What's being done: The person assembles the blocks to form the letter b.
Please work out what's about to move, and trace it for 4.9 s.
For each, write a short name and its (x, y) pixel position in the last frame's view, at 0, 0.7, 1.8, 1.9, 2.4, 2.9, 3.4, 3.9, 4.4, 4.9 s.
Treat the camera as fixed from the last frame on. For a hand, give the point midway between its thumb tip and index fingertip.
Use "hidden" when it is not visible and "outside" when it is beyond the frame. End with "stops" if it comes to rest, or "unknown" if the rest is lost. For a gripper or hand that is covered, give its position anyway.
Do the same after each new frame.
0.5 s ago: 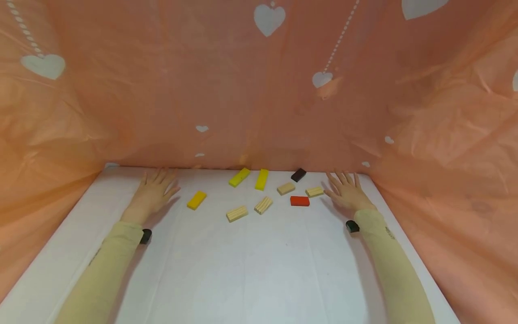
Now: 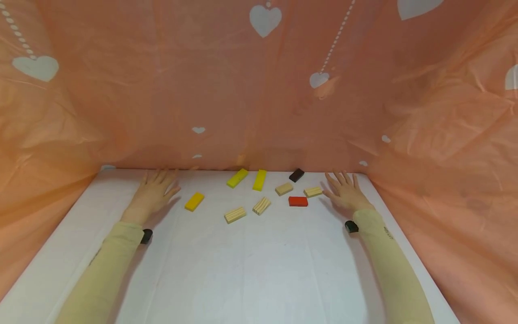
left hand: (174, 180) (174, 183) (176, 178) (178, 178) (192, 179) (207, 196) (214, 206) (223, 209) (226, 212) (229, 214)
right hand: (322, 183) (318, 183) (321, 174) (319, 173) (309, 171) (291, 179) (277, 192) (268, 197) (261, 203) (257, 204)

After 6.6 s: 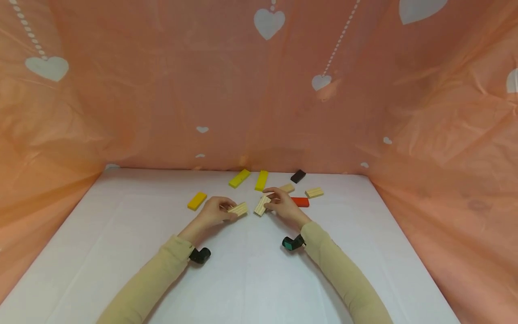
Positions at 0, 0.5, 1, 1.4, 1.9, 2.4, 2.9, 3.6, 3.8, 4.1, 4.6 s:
striped natural wood block: (238, 211) (233, 212) (234, 227) (238, 244) (241, 246) (241, 246) (240, 247) stops
striped natural wood block: (262, 205) (261, 204) (259, 209) (256, 217) (250, 223) (249, 224) (248, 224) (248, 223) (247, 224) (246, 225) (245, 228)
left hand: (233, 213) (228, 216) (229, 233) (233, 246) (235, 250) stops
right hand: (260, 199) (260, 198) (258, 203) (254, 212) (248, 217) (246, 218) (246, 218) (245, 218) (244, 219) (243, 220) (241, 223)

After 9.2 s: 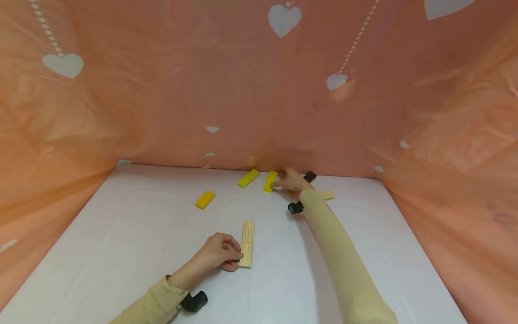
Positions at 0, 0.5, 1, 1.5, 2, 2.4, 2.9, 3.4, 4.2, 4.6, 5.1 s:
long lemon-yellow block: (270, 181) (270, 181) (270, 180) (268, 182) (256, 198) (251, 206) (249, 210) stops
right hand: (269, 176) (265, 176) (266, 176) (266, 177) (255, 191) (249, 200) (247, 204) (249, 204) (248, 206) stops

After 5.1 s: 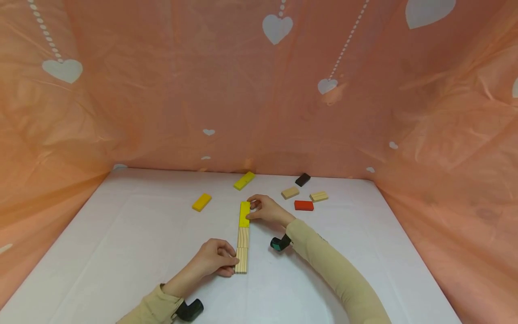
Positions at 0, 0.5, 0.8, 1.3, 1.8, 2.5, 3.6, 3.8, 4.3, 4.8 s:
long lemon-yellow block: (244, 181) (244, 181) (244, 181) (244, 181) (244, 181) (244, 181) (254, 187) (256, 187) (256, 186) (250, 182)
right hand: (243, 210) (249, 197) (253, 183) (250, 175) (245, 176) (241, 180) (250, 189) (252, 189) (251, 184) (248, 175)

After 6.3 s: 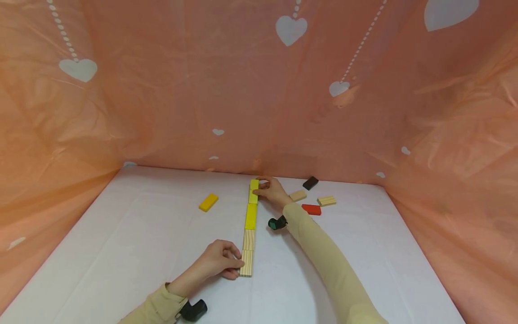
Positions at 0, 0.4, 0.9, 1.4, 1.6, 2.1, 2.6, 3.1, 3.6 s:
right hand: (251, 186) (251, 187) (251, 187) (234, 183) (224, 188) (213, 198) (209, 199) (208, 202) (215, 199)

